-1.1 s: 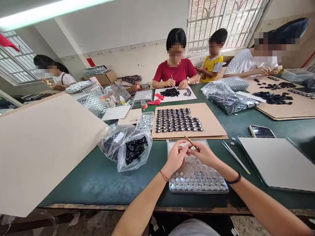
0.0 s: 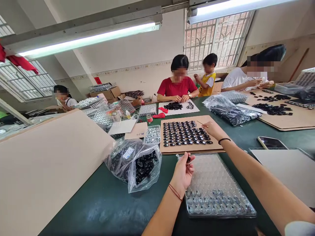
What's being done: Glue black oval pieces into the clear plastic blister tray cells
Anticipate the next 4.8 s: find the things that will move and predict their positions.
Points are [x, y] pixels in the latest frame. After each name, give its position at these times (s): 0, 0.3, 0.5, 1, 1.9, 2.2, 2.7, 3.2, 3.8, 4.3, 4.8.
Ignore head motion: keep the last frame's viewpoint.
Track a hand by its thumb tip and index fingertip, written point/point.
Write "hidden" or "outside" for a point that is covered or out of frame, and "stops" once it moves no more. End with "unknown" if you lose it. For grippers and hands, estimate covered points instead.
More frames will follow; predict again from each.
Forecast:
wooden picker stick: [201, 123] [230, 129] [218, 165] [225, 162] [211, 163] [218, 161] [223, 156] [228, 152] [228, 153] [229, 159] [224, 162]
black oval piece: [188, 159] [184, 157] [183, 156] [190, 158] [195, 165] [192, 162] [195, 163] [171, 146] hidden hidden hidden
black oval piece: hidden hidden hidden hidden hidden hidden hidden hidden [186, 156] [201, 161] [202, 161]
clear oval gem: hidden hidden hidden [215, 171] [206, 163] [204, 161] [206, 160] [210, 157] [208, 158] [208, 159] [206, 160]
left hand: [187, 152]/[189, 155] [183, 151]/[183, 151] [182, 153]/[183, 152] [191, 151]/[192, 155] [203, 163]/[202, 167] [197, 157]/[196, 163] [205, 161]/[205, 160] [179, 143]/[176, 142] [194, 153]/[193, 155] [207, 164]/[203, 158] [207, 164]/[205, 159]
right hand: [203, 125]/[204, 127] [225, 134]/[217, 137] [214, 167]/[211, 177] [216, 164]/[214, 171] [207, 163]/[206, 165] [210, 159]/[209, 165] [214, 155]/[213, 162] [222, 150]/[217, 155] [220, 153]/[216, 158] [218, 157]/[214, 162] [214, 160]/[212, 164]

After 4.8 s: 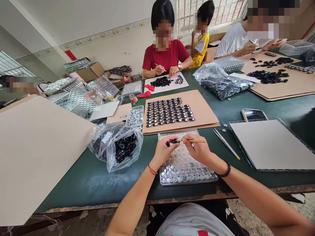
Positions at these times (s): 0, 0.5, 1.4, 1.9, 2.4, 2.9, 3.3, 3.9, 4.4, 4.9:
wooden picker stick: [194, 141] [192, 142] [192, 132] [181, 133] [194, 96] [182, 97] [205, 125] [200, 148] [200, 129] [189, 139]
black oval piece: [175, 141] [175, 141] [170, 138] [177, 141] [188, 104] [182, 103] hidden hidden hidden hidden
black oval piece: [168, 144] [168, 144] [166, 141] [165, 139] [164, 138] [163, 136] [164, 138] [170, 141] [175, 143] [175, 143]
left hand: [179, 143]/[179, 138] [180, 143]/[179, 138] [171, 137]/[174, 137] [176, 138]/[178, 136] [167, 147]/[167, 137] [166, 137]/[166, 132] [163, 132]/[169, 133] [179, 144]/[182, 138] [179, 142]/[180, 142] [182, 148]/[181, 143]
right hand: [184, 140]/[183, 143] [183, 140]/[182, 143] [186, 133]/[185, 144] [178, 141]/[175, 141] [191, 103]/[191, 103] [183, 98]/[184, 98] [202, 121]/[196, 132] [190, 150]/[192, 154] [193, 130]/[187, 133] [183, 140]/[182, 144]

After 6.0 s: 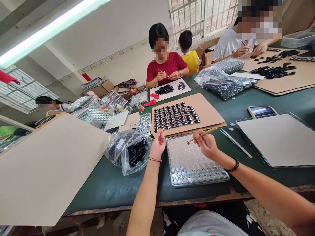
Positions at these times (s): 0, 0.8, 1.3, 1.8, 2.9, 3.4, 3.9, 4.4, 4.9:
wooden picker stick: [203, 134] [201, 138] [199, 136] [203, 134] [197, 143] [196, 135] [188, 131] [191, 131] [196, 124]
black oval piece: hidden hidden hidden [175, 141] [184, 145] [184, 147] [183, 143] [184, 139] [186, 132]
left hand: [161, 131]/[164, 130] [153, 141]/[151, 141] [150, 137]/[151, 135] [178, 140]/[179, 140] [190, 148]/[190, 144] [190, 147]/[190, 146] [188, 146]/[188, 141] [182, 144]/[183, 143] [174, 137]/[174, 139]
right hand: [196, 135]/[194, 141] [194, 140]/[193, 145] [193, 137]/[193, 143] [196, 136]/[195, 141] [190, 144]/[190, 147] [192, 135]/[194, 143] [185, 142]/[183, 140] [186, 139]/[186, 138] [190, 131]/[190, 131]

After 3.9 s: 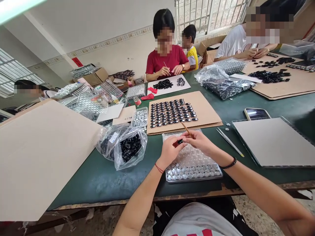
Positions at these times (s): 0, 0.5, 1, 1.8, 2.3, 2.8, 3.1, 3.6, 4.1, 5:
wooden picker stick: [187, 129] [189, 129] [195, 122] [185, 97] [184, 98] [181, 125] [177, 158] [203, 120] [214, 116] [203, 121]
black oval piece: [180, 141] [182, 137] [185, 130] [188, 103] [187, 103] hidden hidden hidden hidden hidden
left hand: [186, 144]/[185, 139] [180, 142]/[181, 141] [172, 134]/[172, 136] [142, 143]/[141, 141] [140, 141]/[141, 138] [135, 139]/[137, 138] [134, 139]/[135, 138] [134, 139]/[134, 137] [136, 141]/[133, 137] [135, 145]/[132, 142]
right hand: [183, 139]/[181, 138] [184, 137]/[183, 136] [188, 129]/[188, 129] [186, 101]/[187, 102] [186, 102]/[187, 102] unknown

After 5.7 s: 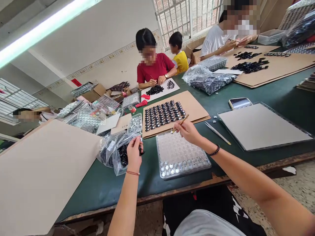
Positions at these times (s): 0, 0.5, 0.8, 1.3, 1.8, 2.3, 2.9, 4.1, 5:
wooden picker stick: [181, 122] [178, 129] [179, 127] [176, 136] [178, 142] [183, 134] [186, 130] [182, 128] [182, 132]
black oval piece: [140, 149] [155, 138] [155, 138] [157, 143] [160, 145] [161, 144] [163, 143] [134, 128] hidden
clear oval gem: [172, 132] [171, 134] [172, 133] [168, 138] [166, 141] [165, 140] [167, 137] hidden hidden
left hand: [140, 138]/[142, 137] [162, 136]/[162, 136] [160, 135]/[161, 134] [164, 140]/[163, 133] [165, 141]/[167, 145] [166, 140]/[169, 139] [170, 140]/[172, 138] [139, 125]/[140, 125] [141, 139]/[141, 139]
right hand: [176, 124]/[175, 130] [174, 131]/[173, 133] [174, 130]/[173, 132] [172, 136]/[172, 138] [171, 143]/[171, 144] [176, 136]/[175, 139] [180, 131]/[177, 134] [180, 127]/[179, 132] [179, 131]/[178, 134]

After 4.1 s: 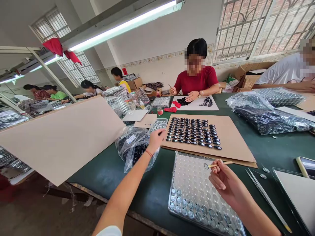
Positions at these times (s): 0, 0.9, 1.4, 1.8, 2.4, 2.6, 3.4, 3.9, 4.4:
wooden picker stick: [220, 164] [217, 168] [217, 166] [221, 168] [220, 179] [217, 180] [221, 190] [222, 173] [205, 167]
black oval piece: hidden [162, 153] [175, 162] [182, 163] [194, 170] [192, 169] [191, 168] [188, 171] [190, 174]
clear oval gem: [206, 166] [203, 169] [200, 168] [196, 170] [200, 170] [197, 170] hidden hidden hidden
left hand: [168, 132]/[168, 132] [162, 146]/[162, 146] [181, 154]/[180, 155] [191, 164]/[193, 164] [200, 175]/[202, 170] [199, 174]/[200, 168] [200, 171]/[201, 169] [194, 168]/[199, 168] [199, 175]/[197, 170]
right hand: [220, 161]/[215, 166] [213, 164]/[210, 167] [213, 164]/[209, 167] [214, 166]/[210, 168] [207, 174]/[203, 174] [207, 175]/[203, 176] [206, 180]/[201, 180] [210, 172]/[205, 173] [197, 177]/[195, 171]

